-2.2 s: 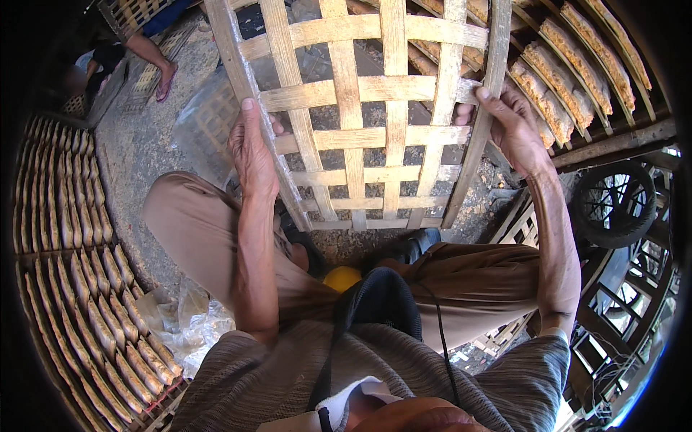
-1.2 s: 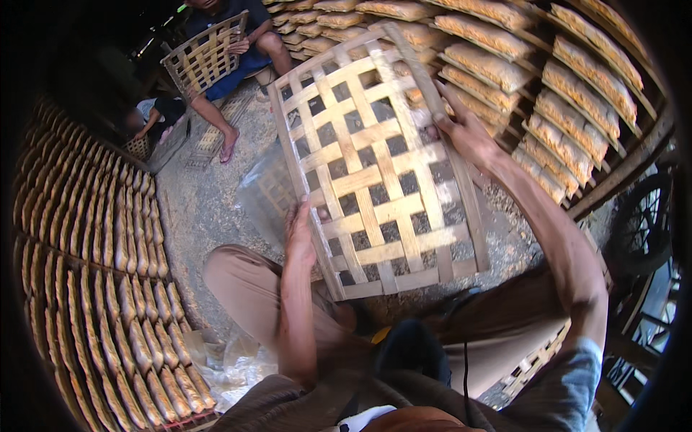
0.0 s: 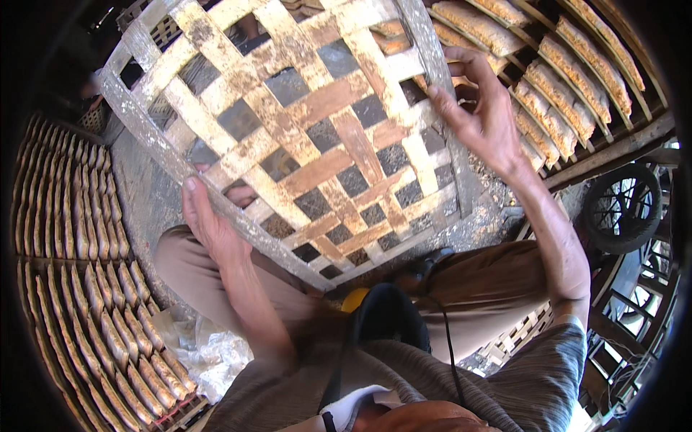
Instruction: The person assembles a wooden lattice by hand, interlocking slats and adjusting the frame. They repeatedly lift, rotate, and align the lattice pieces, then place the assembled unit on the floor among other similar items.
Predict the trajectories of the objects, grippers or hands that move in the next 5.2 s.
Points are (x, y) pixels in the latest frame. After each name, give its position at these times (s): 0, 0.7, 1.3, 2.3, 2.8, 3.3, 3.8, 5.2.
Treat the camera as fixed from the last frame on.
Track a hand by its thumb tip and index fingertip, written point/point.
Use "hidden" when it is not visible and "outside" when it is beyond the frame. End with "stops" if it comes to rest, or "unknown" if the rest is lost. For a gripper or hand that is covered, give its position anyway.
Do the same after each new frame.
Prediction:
stained woven bamboo lattice tray: (308, 130) (297, 114) (308, 105) (316, 105) (320, 114) (318, 126) (336, 133) (362, 148)
left hand: (186, 180)/(203, 166) (203, 202)/(218, 185) (196, 202)/(211, 181) (197, 190)/(214, 174) (208, 195)/(224, 177) (213, 187)/(234, 170) (239, 177)/(257, 163) (267, 178)/(278, 165)
right hand: (434, 87)/(440, 65) (443, 76)/(430, 48) (446, 72)/(459, 36) (472, 46)/(444, 51) (454, 62)/(458, 33) (444, 75)/(455, 60) (434, 76)/(440, 51) (434, 114)/(438, 117)

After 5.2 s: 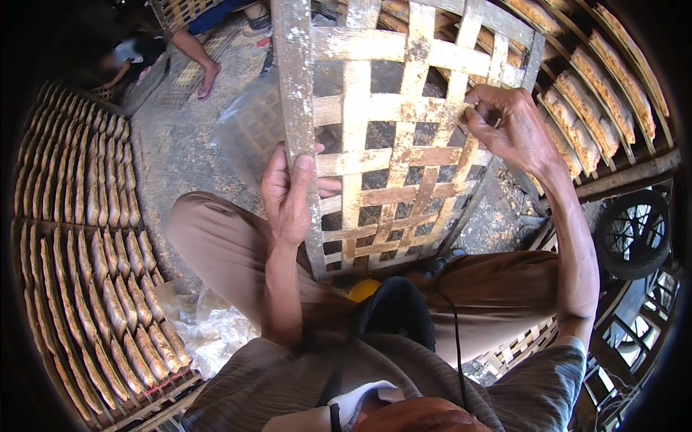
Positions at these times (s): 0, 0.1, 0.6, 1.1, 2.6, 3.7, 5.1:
stained woven bamboo lattice tray: (402, 138) (398, 138) (401, 136) (400, 134) (406, 140) (458, 171) (399, 147)
left hand: (303, 157)/(315, 145) (306, 157)/(316, 143) (313, 158)/(323, 148) (306, 156)/(317, 147) (342, 169)/(343, 163) (394, 192)/(385, 182) (334, 153)/(332, 147)
right hand: (474, 115)/(477, 119) (477, 117)/(478, 122) (476, 117)/(476, 121) (462, 111)/(462, 109) (438, 96)/(432, 101) (511, 79)/(508, 79) (483, 94)/(479, 103)

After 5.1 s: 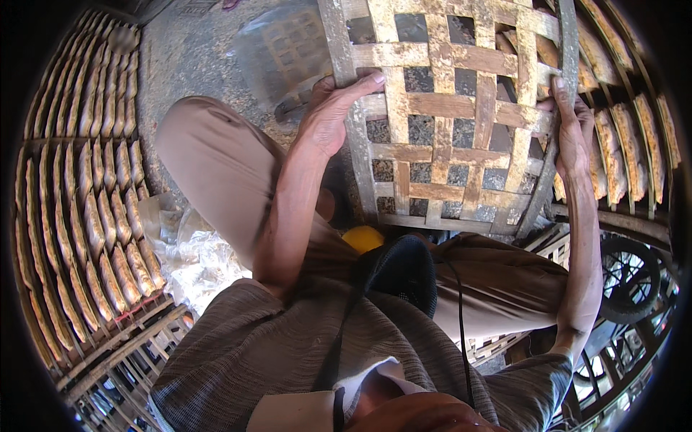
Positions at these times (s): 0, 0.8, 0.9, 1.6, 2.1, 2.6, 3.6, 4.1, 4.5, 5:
stained woven bamboo lattice tray: (454, 97) (428, 82) (427, 76) (429, 74) (434, 73) (430, 66) (438, 66) (428, 88) (416, 80) (411, 79)
left hand: (382, 80)/(377, 74) (328, 49)/(337, 60) (322, 50)/(335, 63) (323, 50)/(345, 71) (321, 55)/(352, 75) (323, 54)/(350, 76) (321, 58)/(346, 80) (337, 49)/(353, 77) (327, 48)/(340, 73) (330, 52)/(347, 77)
right hand: (555, 83)/(542, 88) (553, 104)/(542, 89) (552, 97)/(542, 88) (547, 96)/(548, 78) (551, 93)/(552, 86) (550, 91)/(552, 80) (556, 106)/(556, 84) (540, 113)/(542, 115) (522, 102)/(527, 87) (531, 95)/(530, 91)

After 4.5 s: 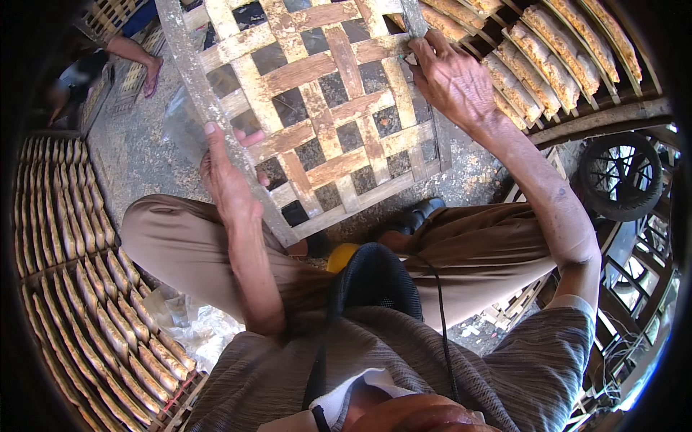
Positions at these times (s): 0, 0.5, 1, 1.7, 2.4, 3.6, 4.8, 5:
stained woven bamboo lattice tray: (319, 95) (314, 97) (296, 88) (409, 42) hidden (343, 96) stops
left hand: (206, 124)/(235, 134) (210, 127)/(242, 135) (203, 138)/(233, 140) (122, 264)/(114, 249) (298, 288)/(302, 274) (281, 327)/(286, 327) (216, 288)/(198, 279) (221, 267)/(204, 256)
right hand: (418, 64)/(416, 47) (423, 52)/(420, 48) (452, 38)/(458, 36) (467, 33)/(482, 30) (301, 210)/(301, 192) (253, 196)/(252, 186) (262, 236)/(256, 227) (341, 156)/(344, 148)

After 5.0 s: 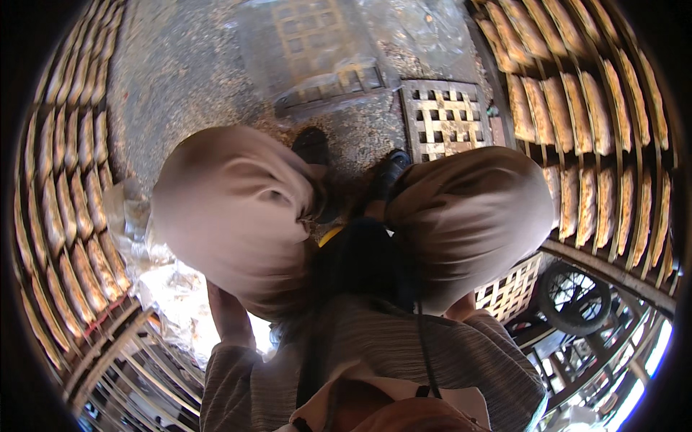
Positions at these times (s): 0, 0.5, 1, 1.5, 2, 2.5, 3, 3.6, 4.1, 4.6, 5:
stained woven bamboo lattice tray: (446, 121) (477, 132) (524, 107) (471, 32) (492, 12) (465, 19) (379, 19) outside (433, 46) (424, 63) (461, 65)
left hand: (222, 193)/(207, 170) (262, 122)/(277, 111) (370, 27)/(369, 26) outside outside outside outside outside (339, 34)/(351, 44) (340, 75)/(325, 64) (336, 90)/(342, 75)
right hand: (422, 171)/(426, 166) (451, 173)/(454, 172) (576, 198)/(562, 196) (559, 97)/(584, 93) (452, 38)/outside (439, 69)/(468, 20) (494, 99)/(505, 74) (574, 43)/(574, 36) (545, 20)/(533, 15) (495, 112)/(498, 119) (523, 113)/(521, 124)

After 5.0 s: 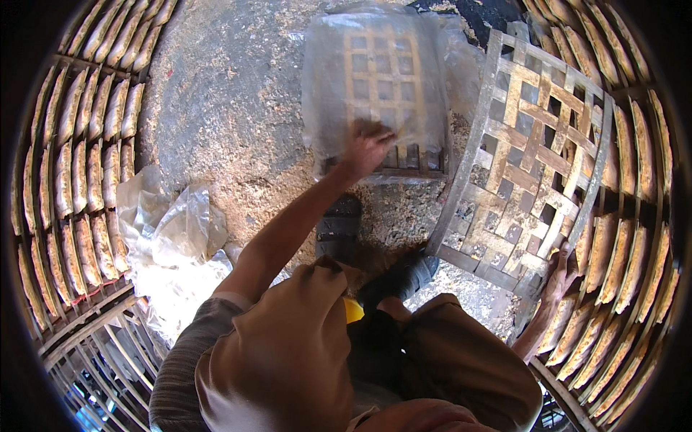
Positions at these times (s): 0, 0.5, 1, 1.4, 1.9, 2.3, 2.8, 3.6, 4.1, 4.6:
stained woven bamboo lattice tray: (524, 167) (427, 107) (393, 94) stops
woven bamboo lattice tray: outside outside outside outside outside outside outside outside outside (585, 217)
left hand: (386, 149)/(397, 135) (352, 186)/(350, 163) (271, 196)/(272, 184) (211, 112)/(219, 104) (488, 378)/(521, 339) (479, 322)/(503, 300) (481, 335)/(509, 316) (485, 329)/(511, 312) (546, 291)/(549, 252) unknown
right hand: (566, 243)/(558, 253) (507, 142)/(508, 148) (447, 216)/(444, 207) (448, 368)/(448, 371) (467, 375)/(471, 380) outside outside outside outside/(512, 427) (603, 381)/(596, 351)

